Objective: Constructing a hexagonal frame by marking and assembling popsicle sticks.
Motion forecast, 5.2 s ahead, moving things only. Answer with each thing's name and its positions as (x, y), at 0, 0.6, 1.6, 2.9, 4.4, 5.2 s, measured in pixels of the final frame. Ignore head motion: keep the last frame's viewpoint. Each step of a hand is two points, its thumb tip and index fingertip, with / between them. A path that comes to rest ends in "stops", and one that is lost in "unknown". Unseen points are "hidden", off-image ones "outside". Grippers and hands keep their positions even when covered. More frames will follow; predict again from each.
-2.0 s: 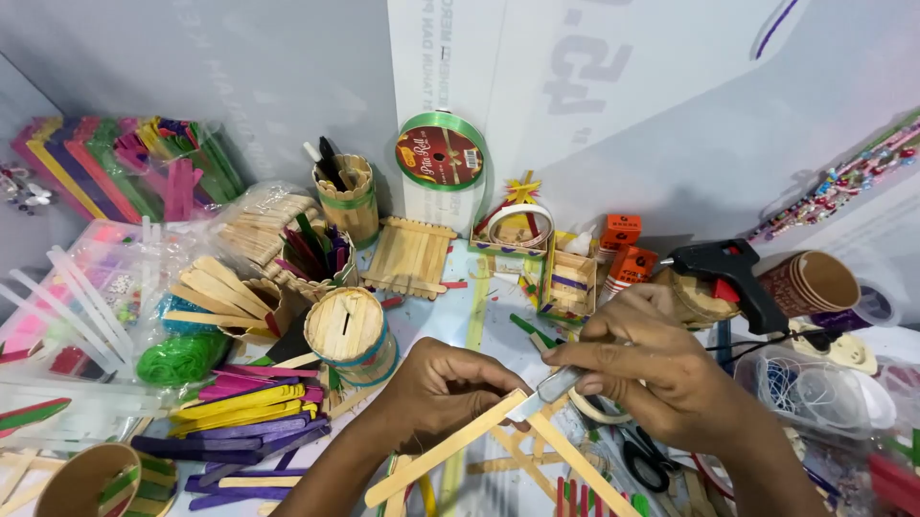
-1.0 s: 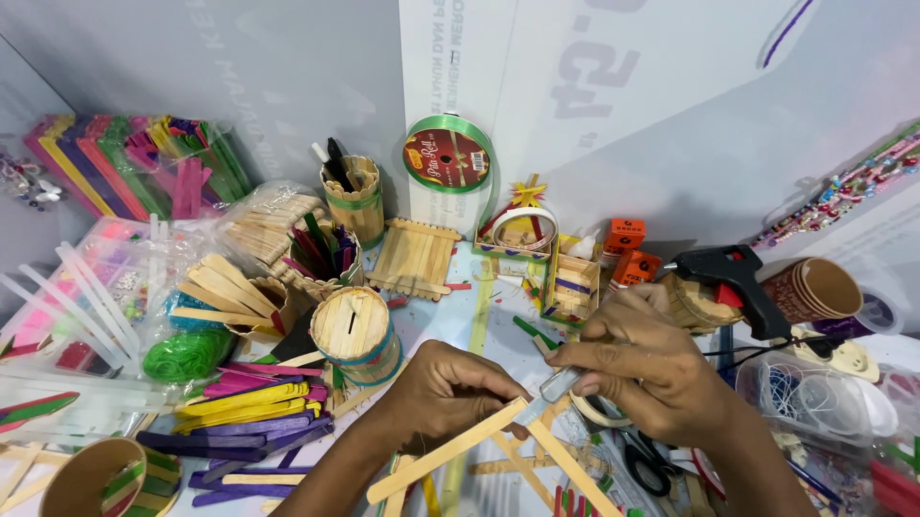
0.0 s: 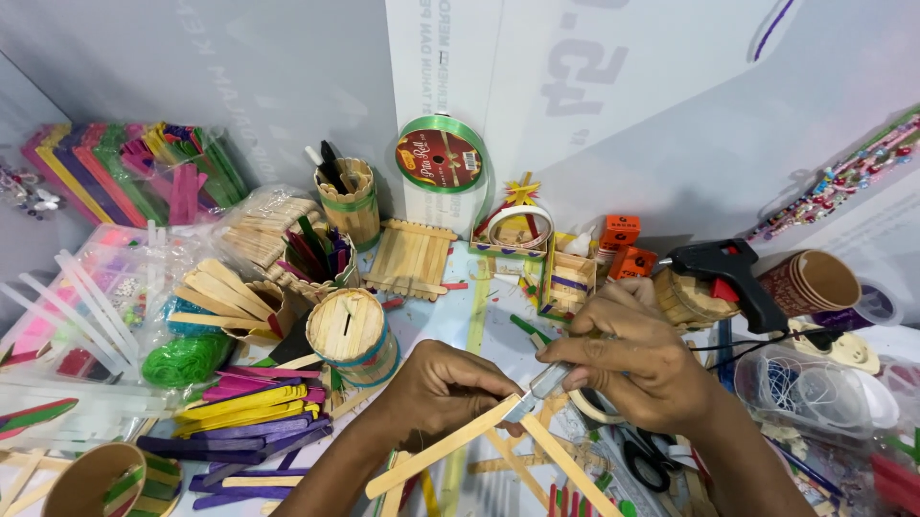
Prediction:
utility knife: (549, 381) (548, 393) (548, 401) (549, 394) (554, 390) (569, 360)
right hand: (563, 379)/(540, 354) (559, 390)/(538, 368) (559, 398)/(535, 374) (562, 394)/(535, 369) (564, 388)/(540, 365) (583, 363)/(558, 335)

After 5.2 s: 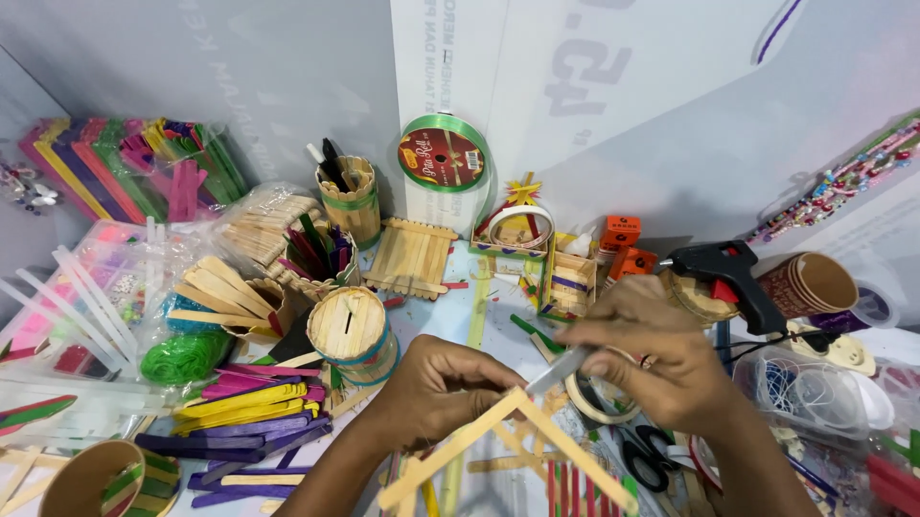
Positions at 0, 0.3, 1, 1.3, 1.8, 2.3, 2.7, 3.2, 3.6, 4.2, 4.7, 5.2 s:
hexagonal popsicle stick frame: (503, 462) (510, 464) (515, 465) (508, 467) (533, 440) (541, 359) (518, 302) (498, 291) (479, 305) (519, 328) (515, 349) (505, 337)
utility knife: (572, 360) (562, 375) (575, 377) (591, 425) (670, 398) (725, 316) hidden hidden hidden hidden hidden (648, 380)
left hand: (510, 398)/(525, 388) (518, 396)/(528, 386) (517, 395)/(528, 381) (527, 411)/(533, 358) (452, 340)/(479, 292) (310, 331)/(312, 279) (454, 405)/(437, 367) unknown
right hand: (586, 363)/(561, 336) (573, 384)/(552, 355) (576, 393)/(560, 357) (535, 445)/(514, 393) (602, 400)/(585, 360) (666, 301)/(668, 306) (642, 304)/(657, 315) (614, 314)/(646, 343) (590, 332)/(614, 357) (618, 356)/(626, 372) (601, 377)/(633, 408) (662, 390)/(635, 372)

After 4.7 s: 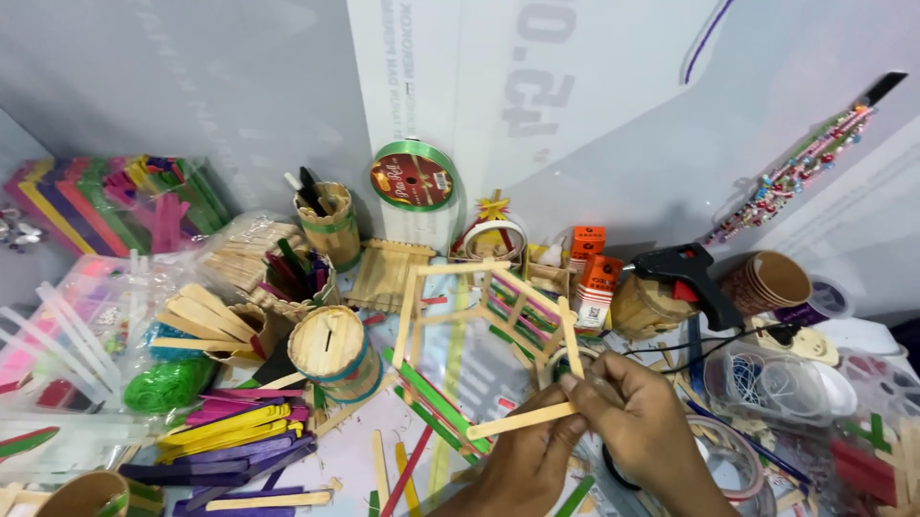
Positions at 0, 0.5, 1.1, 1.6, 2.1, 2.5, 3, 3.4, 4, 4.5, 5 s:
hexagonal popsicle stick frame: (486, 356) (476, 346) (469, 338) (468, 337) (464, 337) (464, 337) (468, 335) (467, 350) stops
utility knife: hidden (610, 377) (607, 396) (606, 394) (591, 392) (592, 397) (586, 385) (588, 408) (582, 421) (577, 417) (582, 423)
left hand: (582, 411)/(599, 385) (562, 400)/(586, 407) (550, 398)/(580, 388) (549, 398)/(578, 396) (546, 398)/(576, 390) (546, 399)/(572, 380) (550, 398)/(568, 398) (556, 425)/(567, 409) (554, 427)/(559, 417) stops
right hand: (570, 379)/(601, 406) (621, 385)/(600, 371) (589, 413)/(595, 379) (596, 406)/(595, 378) (607, 397)/(590, 404) (606, 410)/(597, 375) (608, 392)/(592, 396) (606, 412)/(577, 395) (599, 434)/(576, 414) (593, 433)/(567, 414) (600, 436)/(576, 418)

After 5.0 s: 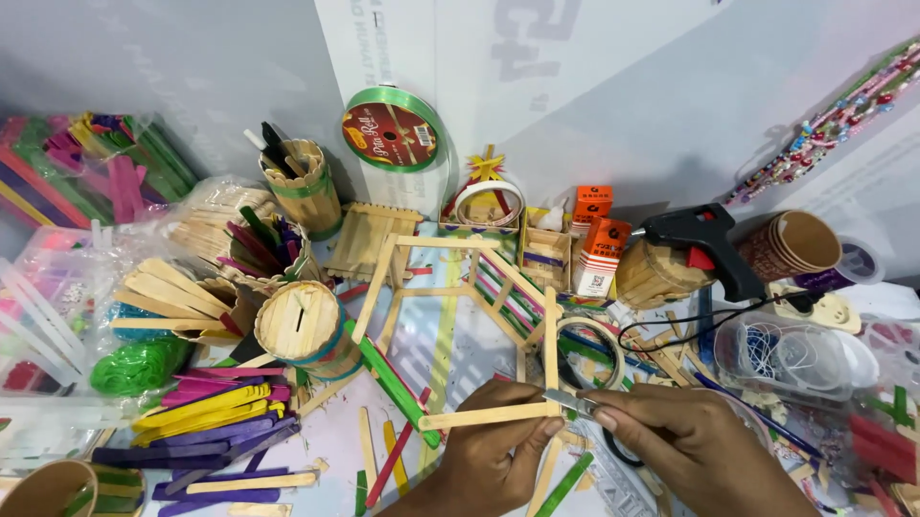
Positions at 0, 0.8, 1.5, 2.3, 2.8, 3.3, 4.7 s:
utility knife: (585, 408) (587, 408) (615, 391) (581, 409) (575, 407) (587, 382) (579, 402)
right hand: (605, 423)/(578, 402) (605, 421)/(581, 402) (629, 409)/(610, 388) (615, 405)/(580, 389) (613, 396)/(571, 386) (614, 376)/(586, 370) (606, 392)/(574, 379)

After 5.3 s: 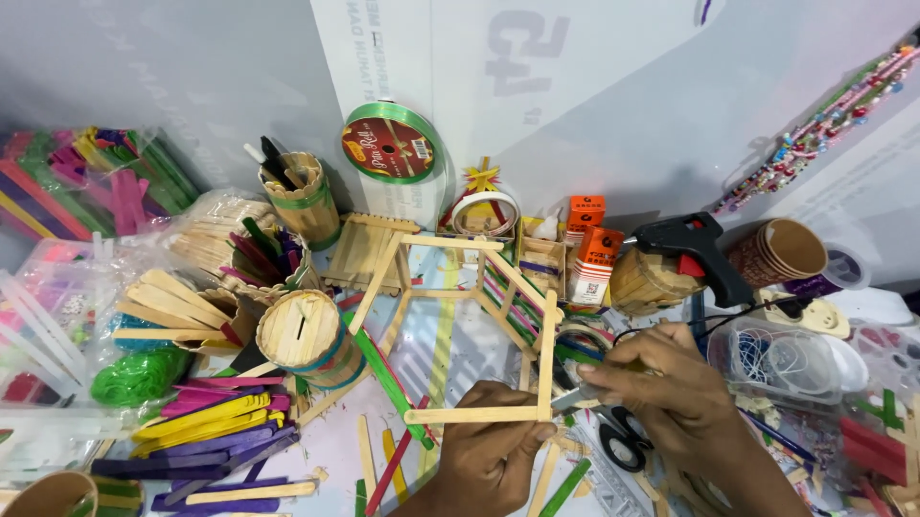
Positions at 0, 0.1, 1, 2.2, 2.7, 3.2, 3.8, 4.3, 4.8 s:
utility knife: (585, 392) (580, 399) (574, 400) (571, 405) (571, 399) (573, 399) (569, 406) (574, 399) (579, 399)
right hand: (615, 377)/(584, 366) (610, 387)/(580, 373) (601, 386)/(572, 376) (596, 396)/(567, 382) (598, 385)/(569, 374) (599, 383)/(572, 375) (593, 393)/(567, 379) (592, 389)/(571, 373) (606, 388)/(575, 373)

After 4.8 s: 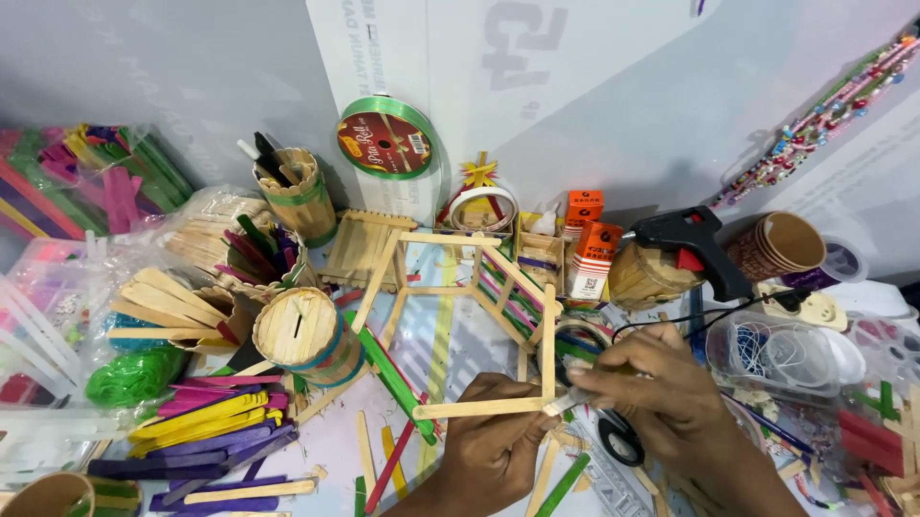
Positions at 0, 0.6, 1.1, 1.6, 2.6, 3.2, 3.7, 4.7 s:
hexagonal popsicle stick frame: (457, 329) (452, 331) (448, 330) (444, 331) (456, 314) (455, 309) (463, 332) (468, 336)
utility knife: (578, 396) (580, 384) (584, 377) (602, 359) (640, 312) (618, 324) (621, 332) (544, 400)
left hand: (547, 415)/(553, 411) (548, 414)/(552, 404) (548, 415)/(551, 405) (546, 413)/(550, 393) (530, 426)/(546, 417) (492, 400)/(523, 401) (459, 373)/(503, 372) (482, 381)/(522, 376)
right hand: (605, 385)/(574, 371) (605, 375)/(575, 362) (612, 373)/(580, 357) (617, 367)/(598, 337) (583, 326)/(595, 292) (565, 337)/(571, 315) (565, 335)/(568, 329) (502, 405)/(475, 356)

